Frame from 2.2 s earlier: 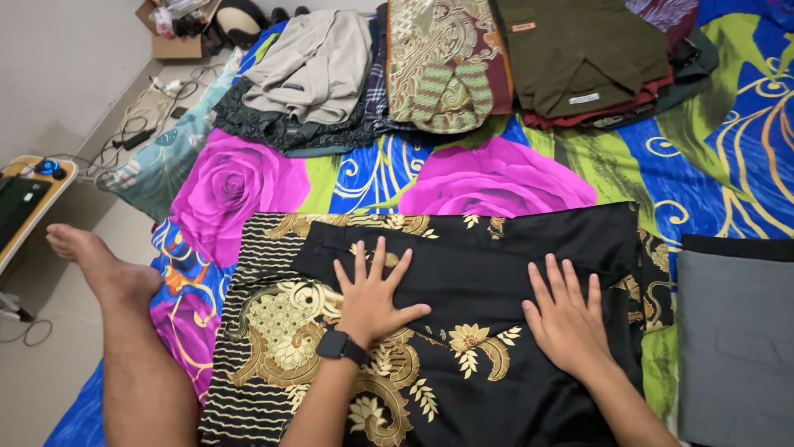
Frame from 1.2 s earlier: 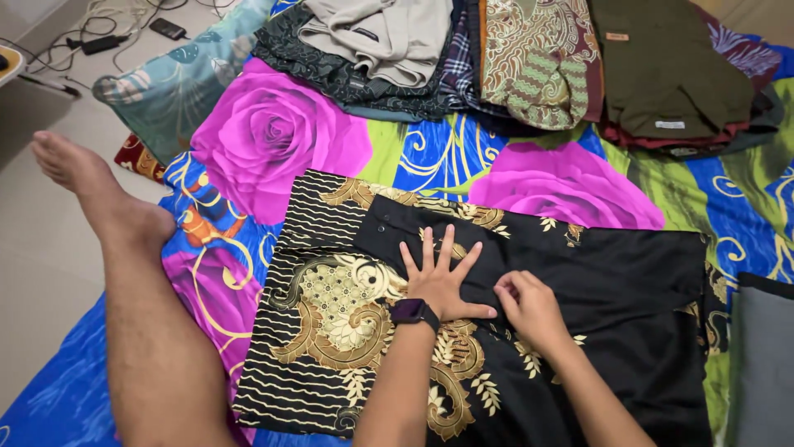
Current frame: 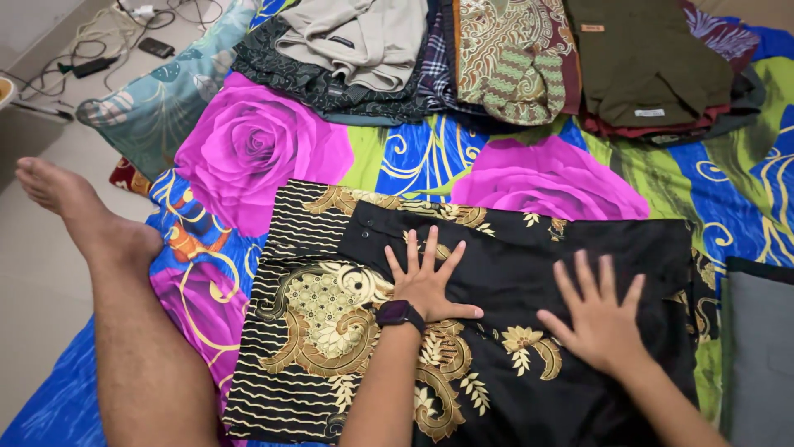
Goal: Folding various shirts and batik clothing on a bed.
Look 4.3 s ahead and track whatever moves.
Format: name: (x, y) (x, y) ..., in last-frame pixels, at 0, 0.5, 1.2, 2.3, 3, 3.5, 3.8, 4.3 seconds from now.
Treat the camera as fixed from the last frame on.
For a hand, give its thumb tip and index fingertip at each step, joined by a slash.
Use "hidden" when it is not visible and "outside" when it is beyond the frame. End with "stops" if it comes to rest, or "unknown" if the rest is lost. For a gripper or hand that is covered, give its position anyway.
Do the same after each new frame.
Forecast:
left hand: (480, 319)/(463, 242) (542, 309)/(538, 266) (485, 324)/(485, 284) (476, 318)/(470, 239) (477, 322)/(471, 238) (565, 409)/(571, 355) (508, 397)/(505, 346) (325, 351)/(297, 319)
right hand: (544, 312)/(573, 255) (540, 315)/(560, 267) (542, 318)/(560, 271) (541, 320)/(559, 273) (574, 320)/(603, 267) (564, 329)/(573, 286) (574, 330)/(607, 294) (528, 372)/(556, 332)

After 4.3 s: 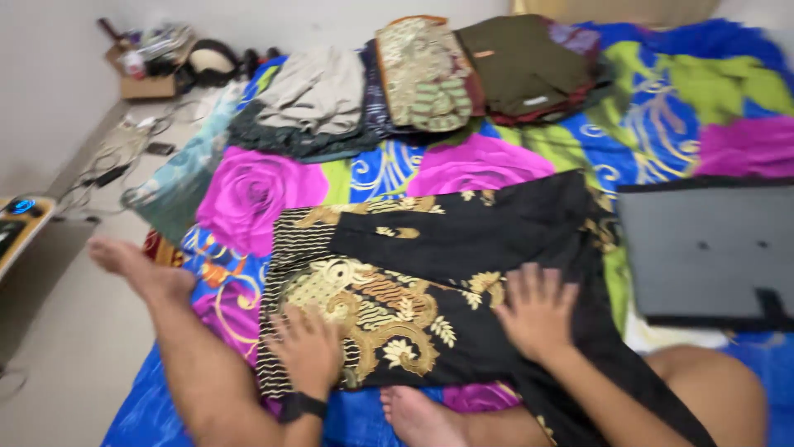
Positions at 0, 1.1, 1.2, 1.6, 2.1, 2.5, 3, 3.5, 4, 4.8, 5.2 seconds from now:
black and gold batik shirt: (440, 288) (455, 283) (450, 284) (458, 293) (444, 274) (454, 276) stops
left hand: (334, 324)/(309, 302) (292, 354)/(293, 348) (294, 360)/(293, 360) (193, 240)/(145, 245) (319, 307)/(314, 304) (326, 303)/(318, 278) (396, 291)/(384, 262) (388, 311)/(379, 285) (397, 330)/(387, 307) (338, 369)/(321, 314) (362, 376)/(367, 351)
right hand: (499, 311)/(514, 275) (575, 368)/(571, 342) (574, 355)/(571, 331) (613, 273)/(625, 281) (610, 255)/(630, 258) (557, 268)/(579, 238) (514, 282)/(540, 255) (530, 286)/(552, 259) (530, 287)/(553, 260) (444, 352)/(440, 314) (449, 359)/(446, 322)

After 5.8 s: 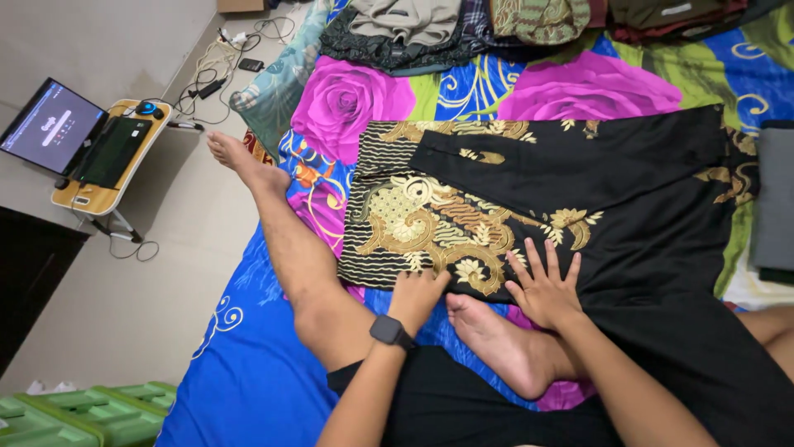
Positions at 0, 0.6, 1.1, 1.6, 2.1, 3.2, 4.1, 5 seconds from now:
left hand: (435, 287)/(436, 279) (445, 297)/(453, 291) (472, 255)/(472, 231) (441, 257)/(432, 234) (428, 258)/(408, 225) (467, 261)/(457, 219) (407, 210)/(393, 198) (451, 225)/(446, 196)
right hand: (509, 286)/(510, 252) (509, 287)/(511, 253) (510, 287)/(511, 253) (506, 284)/(508, 250) (505, 284)/(507, 251) (502, 284)/(505, 248) (648, 238)/(677, 214) (599, 242)/(612, 197)

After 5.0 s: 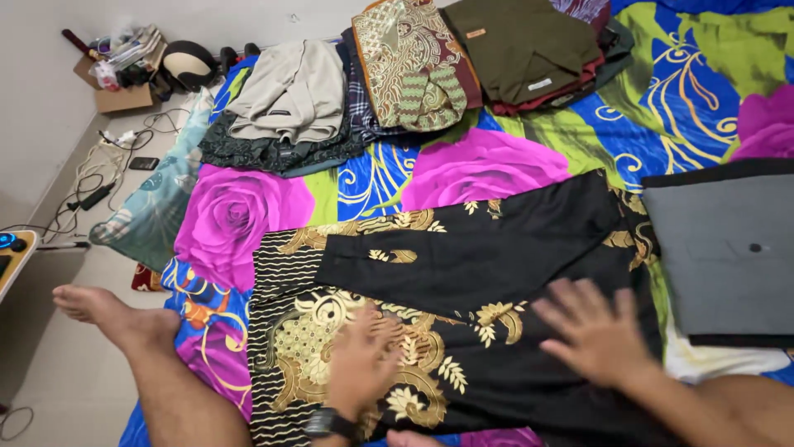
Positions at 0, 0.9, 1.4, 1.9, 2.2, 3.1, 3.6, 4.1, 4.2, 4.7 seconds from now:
black and gold batik shirt: (453, 317) (464, 355) (463, 319) (475, 302) (471, 280) (455, 280) stops
left hand: (391, 350)/(380, 315) (315, 442)/(317, 426) (303, 402)/(303, 390) (302, 317)/(283, 301) (278, 346)/(252, 337) (393, 340)/(385, 308) (318, 319)/(293, 296) (304, 330)/(281, 306) (295, 332)/(276, 307) (296, 324)/(264, 312)
right hand: (551, 342)/(551, 293) outside (733, 372)/(729, 357) (631, 219)/(650, 200) (654, 300)/(677, 296) (431, 332)/(426, 300) (427, 329)/(422, 295) stops

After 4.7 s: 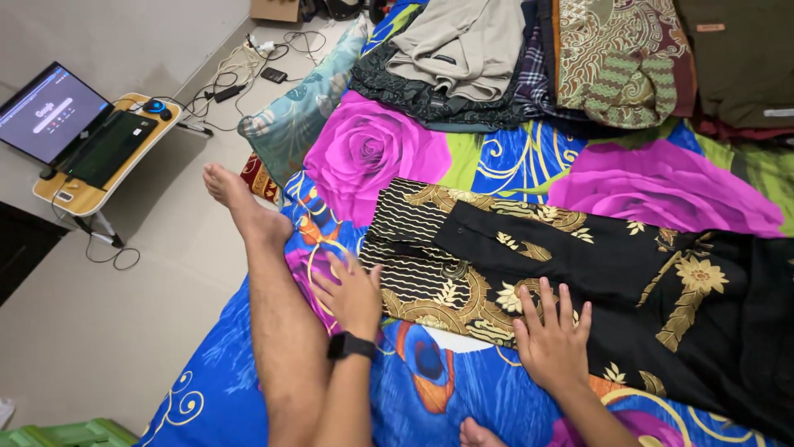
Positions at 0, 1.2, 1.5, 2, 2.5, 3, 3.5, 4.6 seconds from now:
black and gold batik shirt: (574, 283) (574, 283) (574, 283) (574, 283) (576, 288) (593, 290) (612, 297) (572, 288)
left hand: (383, 270)/(357, 248) (412, 274)/(389, 246) (499, 315)/(493, 275) (492, 311)/(486, 273) (486, 312)/(481, 275) (608, 375)/(610, 350) outside (793, 398)/(784, 390)
right hand: (516, 324)/(523, 288) (514, 321)/(520, 285) (509, 321)/(519, 284) (637, 393)/(637, 346) (767, 337)/outside outside outside outside

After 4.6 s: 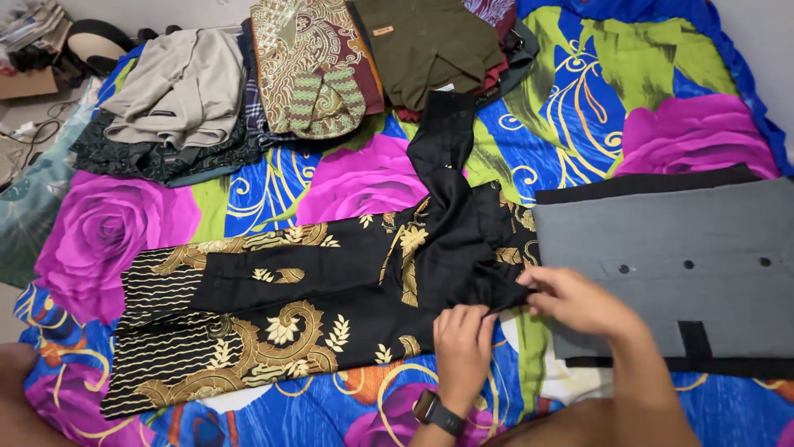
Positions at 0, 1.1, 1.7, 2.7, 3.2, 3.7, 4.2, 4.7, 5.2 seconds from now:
black and gold batik shirt: (333, 296) (339, 295) (339, 295) (347, 301) (333, 305) (340, 302) (350, 299) (331, 304) (336, 298)
left hand: (493, 317)/(487, 313) (407, 327)/(386, 291) (416, 205)/(428, 164) (311, 358)/(307, 334) (324, 339)/(303, 316) (207, 324)/(191, 324) (216, 356)/(224, 339) (217, 359)/(206, 346) (473, 356)/(465, 322)
right hand: (532, 302)/(519, 292) (452, 280)/(460, 244) (464, 276)/(472, 241) (462, 280)/(477, 235) (462, 284)/(454, 259) (480, 291)/(470, 281) (485, 290)/(474, 280) (486, 294)/(491, 271) (483, 326)/(491, 316)

